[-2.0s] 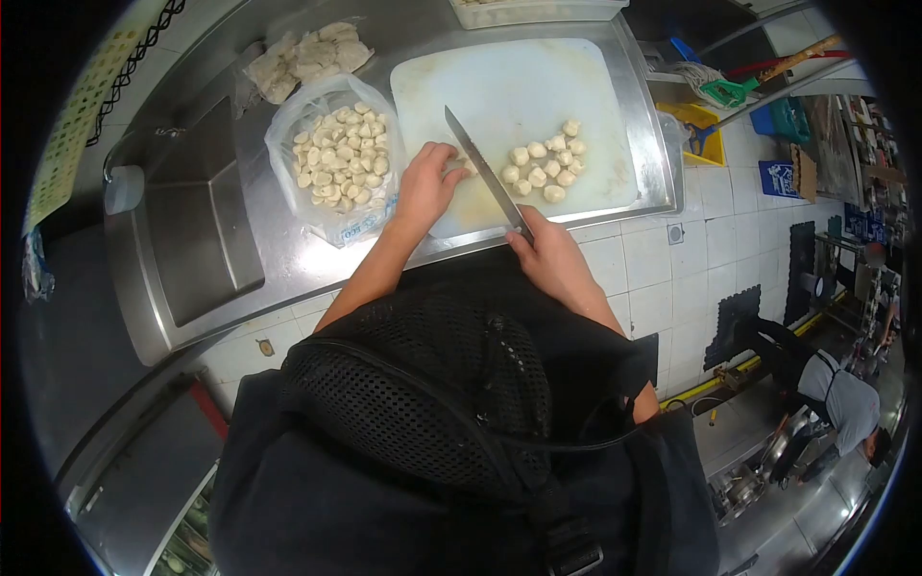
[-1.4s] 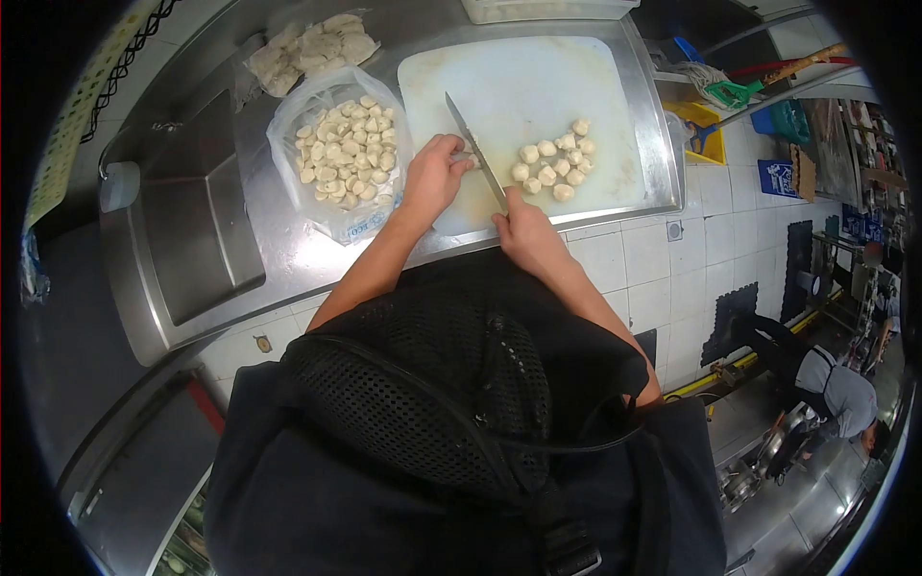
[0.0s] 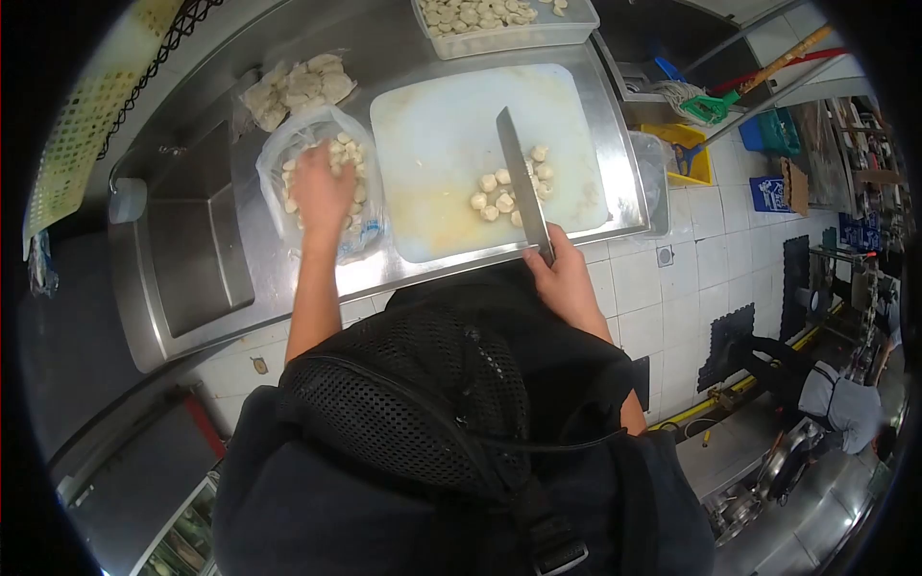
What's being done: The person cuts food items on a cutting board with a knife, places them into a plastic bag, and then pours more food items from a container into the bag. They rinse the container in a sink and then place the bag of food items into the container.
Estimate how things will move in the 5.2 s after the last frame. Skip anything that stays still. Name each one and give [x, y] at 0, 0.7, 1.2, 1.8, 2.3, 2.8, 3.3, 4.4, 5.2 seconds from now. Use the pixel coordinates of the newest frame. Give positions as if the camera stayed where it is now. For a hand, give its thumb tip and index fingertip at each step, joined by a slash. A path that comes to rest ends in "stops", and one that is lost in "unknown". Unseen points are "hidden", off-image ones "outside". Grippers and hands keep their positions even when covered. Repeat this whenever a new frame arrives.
steel cleaver with dark handle: [526, 190] [504, 204] [496, 201] [479, 191] [466, 195] [457, 189] [454, 160] [553, 197] [515, 208]
small bunch of pale food balls: [484, 206] [480, 198] [476, 193] [463, 197] [462, 194] [462, 190] [474, 195] [331, 157] hidden
left hand: [350, 165]/[331, 140] [488, 209]/[482, 187] [487, 205]/[479, 186] [470, 207]/[465, 184] [461, 206]/[460, 196] [465, 206]/[460, 196] [476, 202]/[466, 182] [359, 165]/[341, 142] [317, 180]/[312, 166]
right hand: [528, 253]/[536, 231] [515, 272]/[525, 250] [497, 255]/[511, 247] [485, 253]/[502, 244] [484, 259]/[495, 244] [496, 240]/[500, 224] [501, 218]/[501, 187] [548, 240]/[550, 234] [517, 275]/[529, 259]

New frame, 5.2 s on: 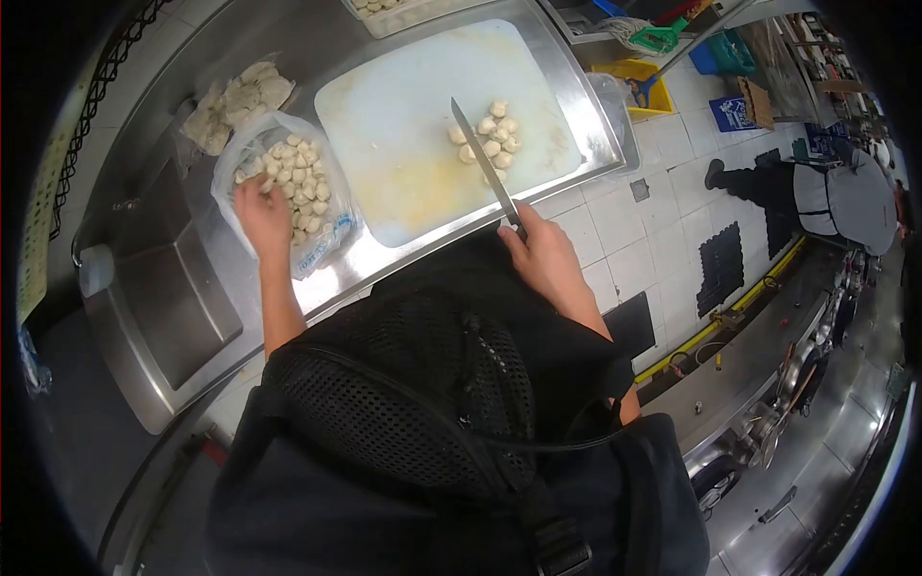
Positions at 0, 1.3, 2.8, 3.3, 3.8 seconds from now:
steel cleaver with dark handle: [487, 167] [479, 129] [538, 148] [471, 169] [456, 182]
pair of pale food balls: hidden [468, 131] [474, 145] [420, 163] [417, 167]
left hand: [275, 189]/[267, 176] [458, 153]/[452, 119] [474, 177]/[486, 155] [424, 185]/[428, 153] [422, 176]/[408, 156]
right hand: [504, 235]/[513, 216] [495, 201]/[504, 168] [533, 198]/[545, 166] [498, 230]/[499, 196] [494, 243]/[493, 209]

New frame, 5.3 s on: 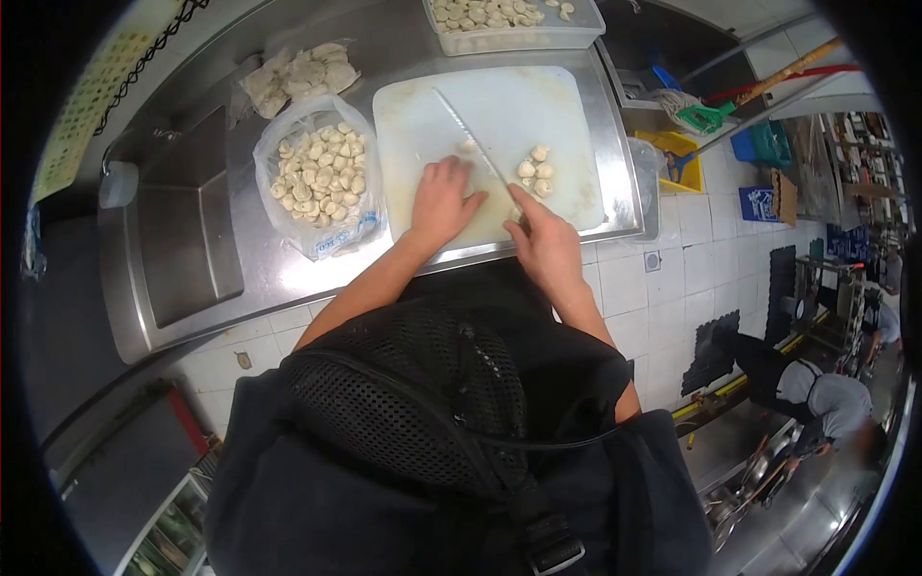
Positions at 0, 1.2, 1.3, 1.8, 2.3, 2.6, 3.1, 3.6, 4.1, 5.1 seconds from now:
steel cleaver with dark handle: [484, 156] [572, 188] [574, 188] [583, 200] [526, 194] [496, 198] [481, 206] [460, 180] [465, 161] [354, 205]
pair of pale food balls: [460, 158] [308, 151] hidden hidden hidden hidden hidden hidden hidden hidden
pair of pale food balls: [533, 161] [533, 161] [533, 161] [538, 153] [462, 185] [460, 188] [459, 192] [455, 192] [483, 163] [335, 182]
left hand: [469, 186]/[460, 157] [325, 148]/[308, 137] [331, 148]/[309, 134] [524, 174]/[551, 148] [470, 202]/[460, 171] [468, 210]/[456, 177] [456, 202]/[456, 182] [455, 201]/[454, 182] [461, 193]/[455, 170] [355, 194]/[357, 185]
right hand: [507, 226]/[512, 190] [560, 234]/[566, 216] [561, 232]/[566, 218] [569, 238]/[574, 228] [530, 259]/[540, 237] [510, 259]/[520, 233] [501, 270]/[510, 246] [466, 237]/[479, 226] [507, 230]/[504, 195] [396, 226]/[394, 210]

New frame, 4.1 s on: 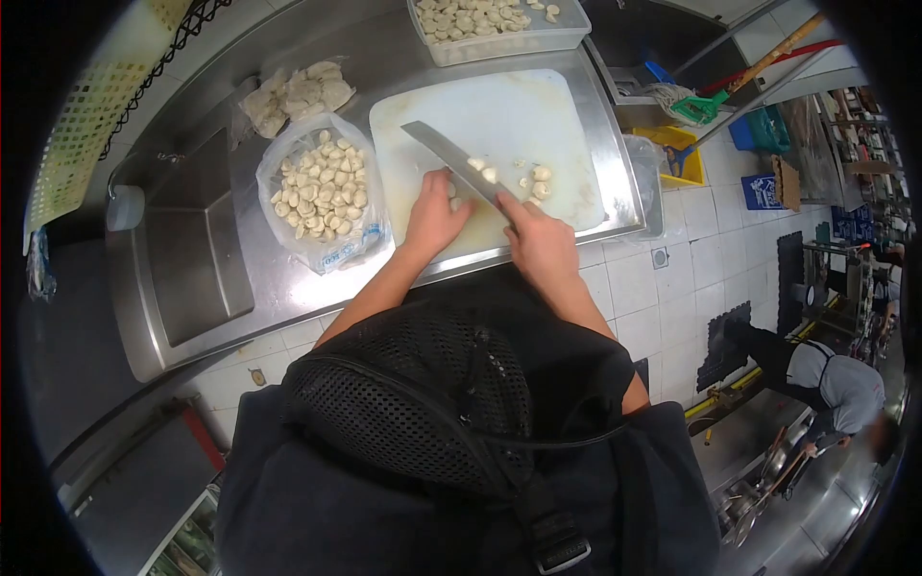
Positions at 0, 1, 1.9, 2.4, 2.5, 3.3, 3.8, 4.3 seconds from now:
steel cleaver with dark handle: [461, 168] [356, 218] [555, 215] [483, 186] stops
pair of pale food balls: [480, 170] [333, 198] hidden hidden hidden hidden hidden hidden
row of pale food balls: [540, 187] [540, 187] [535, 194] [464, 177] stops
left hand: [460, 201]/[453, 178] [356, 207]/[358, 198] [526, 227]/[535, 165] [463, 200]/[447, 150] [462, 199]/[448, 152] [457, 176]/[455, 164] [455, 168]/[461, 161] [466, 179]/[461, 160]
right hand: [506, 234]/[501, 200] [399, 237]/[395, 221] [548, 269]/[562, 249] [499, 243]/[500, 214] [501, 241]/[503, 212] stops

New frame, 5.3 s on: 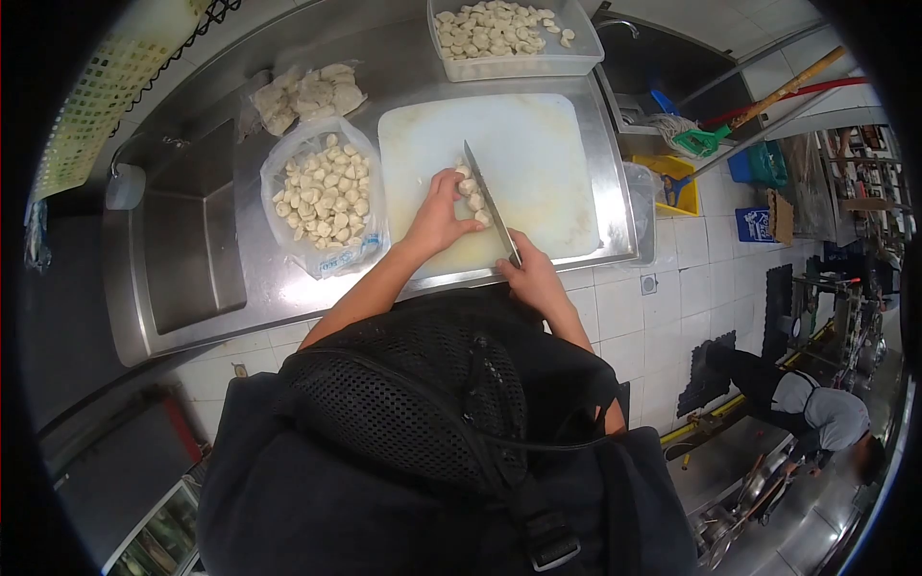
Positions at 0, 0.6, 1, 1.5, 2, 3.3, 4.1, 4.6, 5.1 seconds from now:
steel cleaver with dark handle: [491, 204] [490, 203] [488, 204] [483, 204] [481, 201] [475, 183] [496, 195] [552, 225] [483, 231]
row of pale food balls: [473, 196] [473, 194] [470, 195] [469, 194] [470, 194] [475, 193] [474, 189] [484, 190] [453, 185]
left hand: [480, 227]/[462, 176] [479, 226]/[457, 172] [480, 226]/[455, 170] [478, 226]/[456, 171] [477, 226]/[459, 175] [480, 220]/[459, 171] [480, 221]/[456, 174] [497, 203]/[476, 156] [469, 183]/[463, 174]
right hand: [501, 263]/[505, 232] [504, 262]/[510, 236] [501, 266]/[506, 237] [496, 265]/[503, 238] [495, 261]/[504, 245] [487, 240]/[497, 228] [512, 230]/[516, 208] [568, 249]/[564, 262] [492, 250]/[491, 267]

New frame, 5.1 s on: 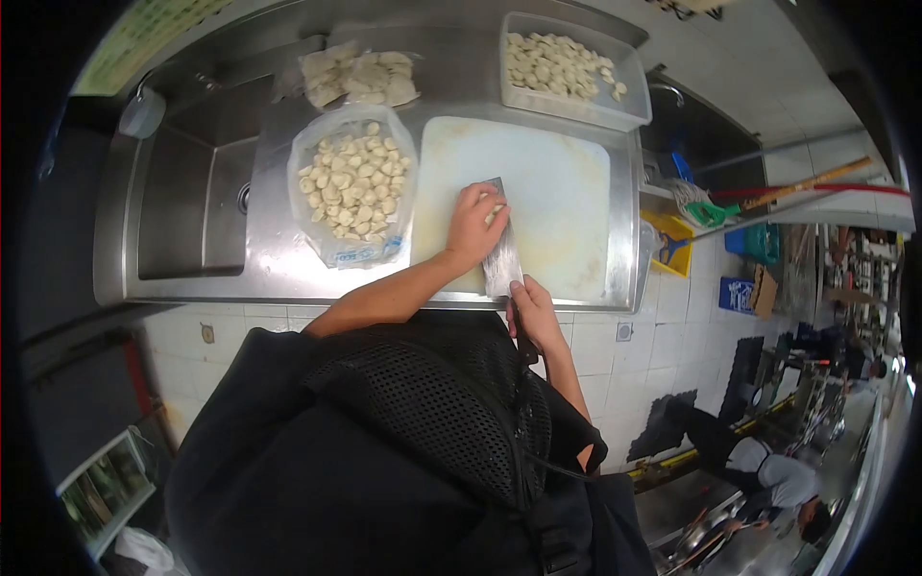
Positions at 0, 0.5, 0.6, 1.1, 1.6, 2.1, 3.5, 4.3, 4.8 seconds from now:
steel cleaver with dark handle: [503, 259] [468, 184] [506, 177] [528, 198] stops
open plastic bag of food pieces: [353, 183] [353, 183] [353, 183] [358, 185] [345, 195] [342, 191] [336, 220] [334, 233] [325, 243]
translucent rectangular plastic container: [572, 72] [572, 72] [572, 72] [572, 72] [572, 72] [567, 70] [399, 112] [368, 121] [367, 128]
row of pale food balls: [490, 210] [331, 174] hidden hidden hidden hidden hidden hidden hidden
left hand: [505, 212]/[501, 202] [349, 179]/[343, 165] [331, 158]/[323, 145] [299, 163]/[301, 163] [281, 171]/[288, 170] [275, 225]/[260, 223] [335, 250]/[313, 221] [317, 262]/[257, 227] [301, 270]/[241, 243]
right hand: [512, 281]/[506, 296] [450, 238]/[463, 216] [484, 236]/[498, 211] [404, 181]/[423, 169] [406, 189]/[410, 189] [600, 86]/[577, 110] [433, 176]/[458, 128] [419, 174]/[437, 118] [426, 157]/[438, 108]

